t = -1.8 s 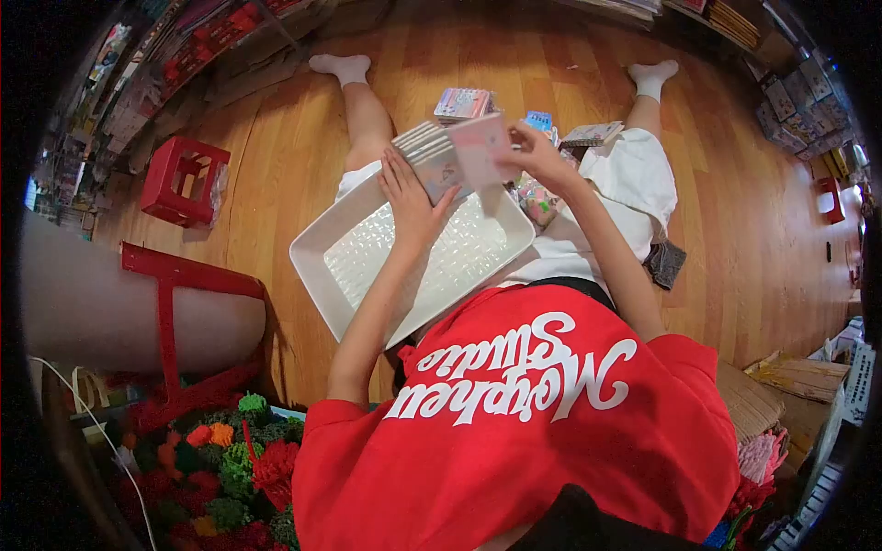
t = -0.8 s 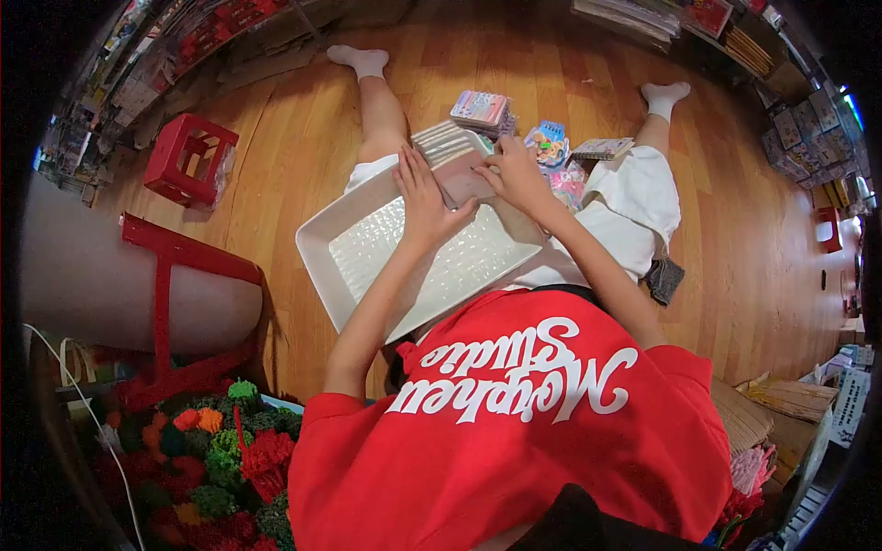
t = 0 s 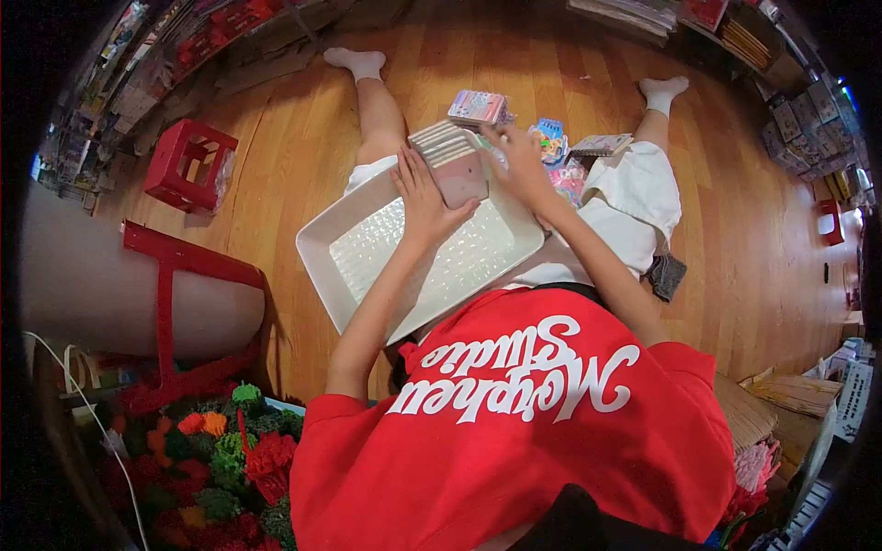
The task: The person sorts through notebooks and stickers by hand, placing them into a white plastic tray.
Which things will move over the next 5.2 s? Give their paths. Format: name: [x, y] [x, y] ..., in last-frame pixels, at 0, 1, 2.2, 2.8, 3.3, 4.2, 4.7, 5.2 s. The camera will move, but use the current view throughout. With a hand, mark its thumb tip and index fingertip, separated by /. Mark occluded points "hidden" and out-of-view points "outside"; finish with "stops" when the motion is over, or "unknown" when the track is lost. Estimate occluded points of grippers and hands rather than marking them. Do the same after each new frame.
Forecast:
stack of pastel notebooks: [441, 145] [441, 144] hidden hidden [400, 153] [406, 155] stops
light blue dotted notebook: hidden hidden [500, 162] [528, 113] [437, 191] [440, 191] [451, 187] [441, 192]
right hand: [487, 153]/[485, 132] [496, 156]/[490, 143] [501, 179]/[510, 155] [546, 104]/[546, 94] [440, 183]/[420, 175] [451, 196]/[452, 152] [454, 208]/[455, 160] [439, 181]/[445, 128]

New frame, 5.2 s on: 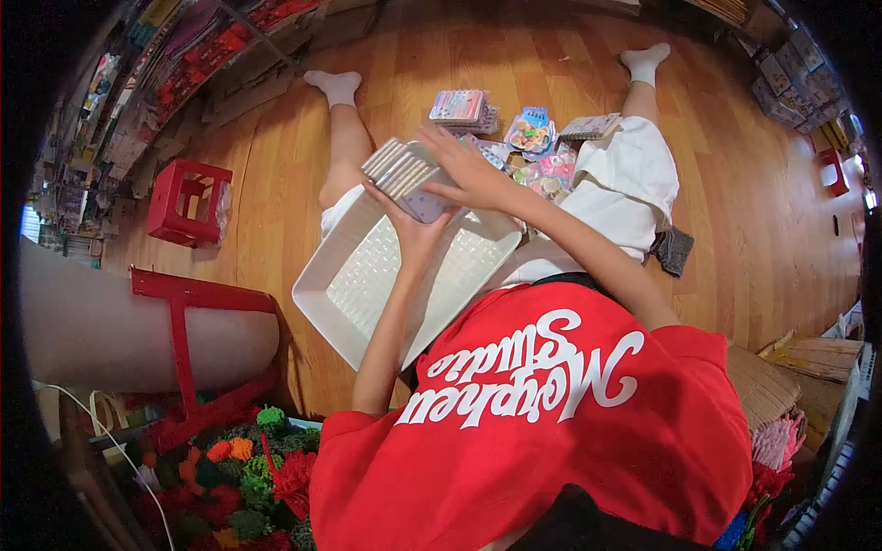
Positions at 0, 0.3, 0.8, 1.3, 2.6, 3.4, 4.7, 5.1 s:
blue teddy bear notebook: [531, 131] [531, 131] [525, 132] [549, 92] [530, 124] stops
round green wrapped notebook: [537, 182] [537, 182] [537, 182] [537, 182] [556, 166] [566, 153] stops
right hand: [425, 189]/[422, 136] [384, 201]/[376, 161] [510, 110]/[535, 86] [553, 91]/[552, 89] [554, 163]/[569, 154] [487, 223]/[479, 205] [497, 228]/[487, 228] [506, 234]/[494, 226]

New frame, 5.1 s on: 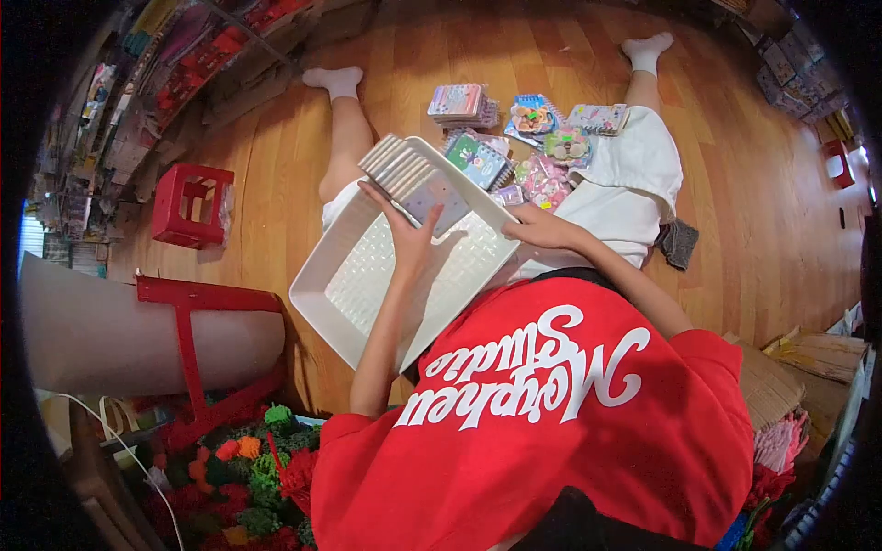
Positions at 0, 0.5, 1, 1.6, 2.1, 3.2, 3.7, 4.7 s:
white plastic tray: [404, 259] [406, 240] [428, 69] [497, 56] [489, 76] [484, 79] stops
stack of pastel notebooks: [394, 164] [409, 173] [484, 24] [534, 39] stops
light blue dotted notebook: [434, 202] [449, 213] [497, 69] [542, 69] stops
pastel striped notebook: [455, 101] [455, 101] [455, 101] [455, 101] [455, 101] [453, 118] [369, 123] [398, 123]
lavender princess notebook: hidden hidden hidden hidden hidden hidden [443, 97] [549, 44]
left hand: [448, 207]/[367, 185] [455, 181]/[375, 155] [497, 36]/outside [412, 54]/[396, 53] [414, 92]/[413, 72] [453, 124]/[450, 94] [354, 110]/[359, 113] [429, 116]/[423, 101]
right hand: [505, 230]/[493, 222] [512, 212]/[503, 209] [530, 71]/[524, 77] [569, 80]/[566, 91] [556, 91]/[553, 94] [559, 101]/[559, 98] [489, 91]/[497, 80] [567, 47]/[571, 38]

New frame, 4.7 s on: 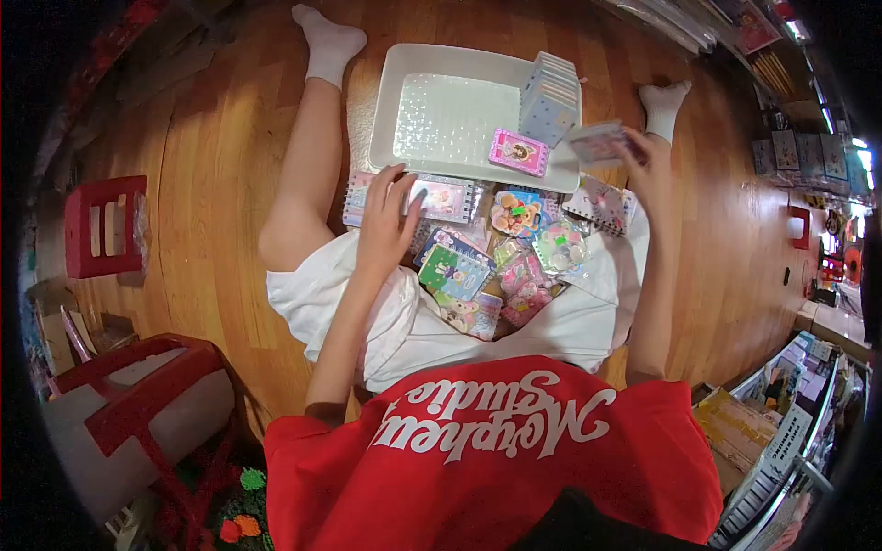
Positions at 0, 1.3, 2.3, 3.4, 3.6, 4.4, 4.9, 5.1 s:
lavender princess notebook: [599, 143] [552, 130] [561, 135] hidden hidden hidden hidden hidden
pink princess notebook: [518, 152] [409, 175] [553, 247] [552, 140] [551, 135] [566, 139] [566, 139] hidden
lavender princess notebook: [441, 200] [441, 200] [441, 200] [441, 200] [441, 200] [445, 205] [531, 177] [562, 143]
left hand: [417, 202]/[411, 176] [344, 183]/[366, 187] [429, 206]/[399, 188] [422, 204]/[403, 196] [423, 205]/[404, 197] [418, 207]/[408, 199] [469, 229]/[458, 207] [442, 225]/[440, 209]
right hand: [614, 146]/[620, 130] [556, 121]/[559, 102] [580, 243]/[576, 220] [547, 149]/[557, 107] [543, 158]/[552, 111] [489, 217]/[492, 194] [561, 167]/[557, 152] [582, 133]/[580, 116]

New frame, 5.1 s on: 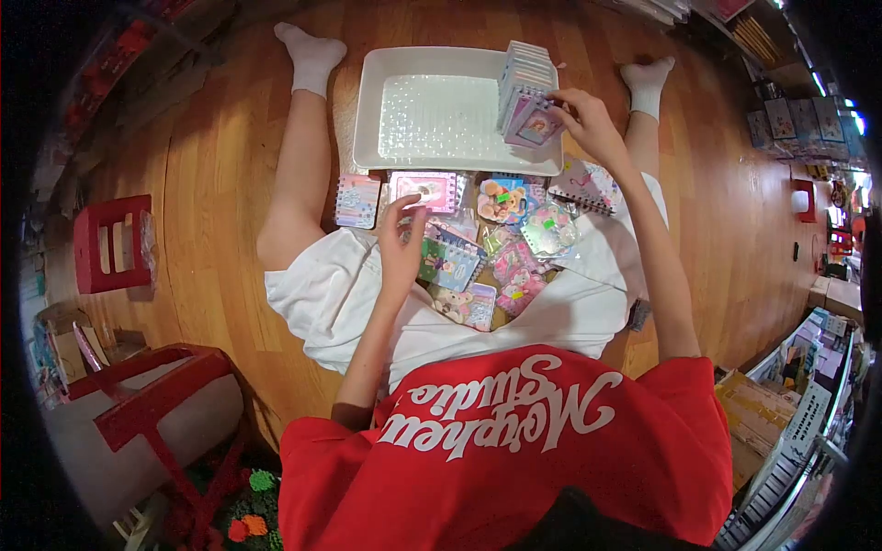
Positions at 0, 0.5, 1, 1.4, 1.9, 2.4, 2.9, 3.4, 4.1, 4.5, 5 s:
pink princess notebook: [423, 190] [423, 190] [425, 193] [445, 201] [534, 156] [532, 129] [527, 130] [530, 136] [530, 136] hidden hidden
lavender princess notebook: hidden hidden hidden hidden [436, 192] [436, 192] [436, 192] [436, 192] [461, 201] [533, 139] [526, 138]
left hand: [423, 214]/[420, 199] [414, 219]/[412, 206] [401, 202]/[388, 197] [412, 214]/[411, 208] [457, 229]/[453, 220] [423, 239]/[427, 231] [427, 236]/[429, 229] [415, 193]/[398, 182] [399, 188]/[395, 182] stops
right hand: [554, 112]/[550, 95] [538, 115]/[534, 100] [476, 201]/[472, 191] [476, 202]/[481, 190] [554, 150]/[551, 131] [547, 125]/[534, 107] [536, 127]/[533, 105] [542, 198]/[545, 174] [495, 214]/[497, 200] [563, 137]/[560, 121] [543, 138]/[536, 122]

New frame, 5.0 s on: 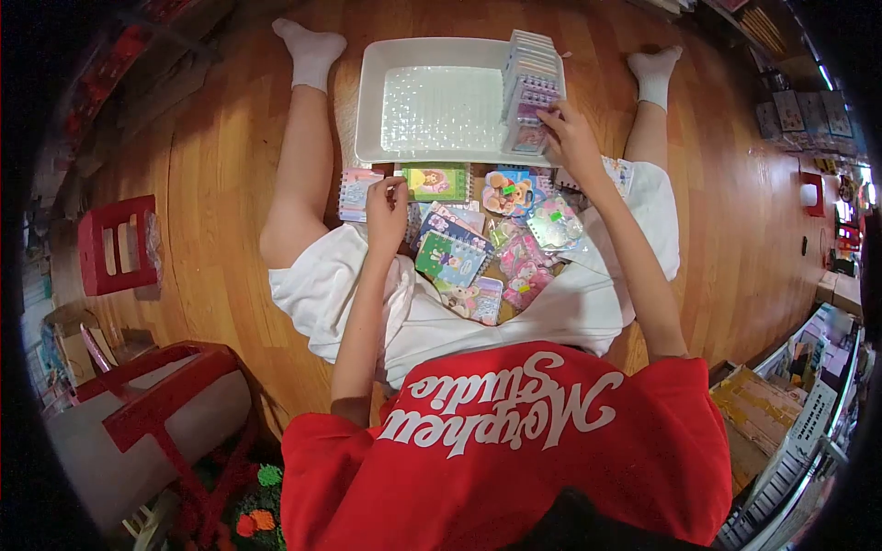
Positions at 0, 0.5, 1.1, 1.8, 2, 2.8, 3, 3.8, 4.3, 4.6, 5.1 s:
left hand: [403, 186]/[401, 180] [404, 185]/[402, 179] [513, 141]/[471, 92] [539, 138]/[498, 76] [540, 139]/[501, 78] [537, 117]/[505, 75] [498, 59]/[493, 54] [512, 51]/[527, 52] [511, 53]/[523, 55] [506, 53]/[519, 52] [509, 42]/[512, 37]
right hand: [548, 130]/[541, 113] [547, 127]/[542, 108] [529, 140]/[544, 116] [530, 121]/[552, 97] [527, 126]/[551, 99] [566, 94]/[559, 81] [581, 68]/[556, 66] [575, 53]/[540, 47] [577, 53]/[543, 48] [585, 54]/[545, 46] [575, 44]/[551, 43]

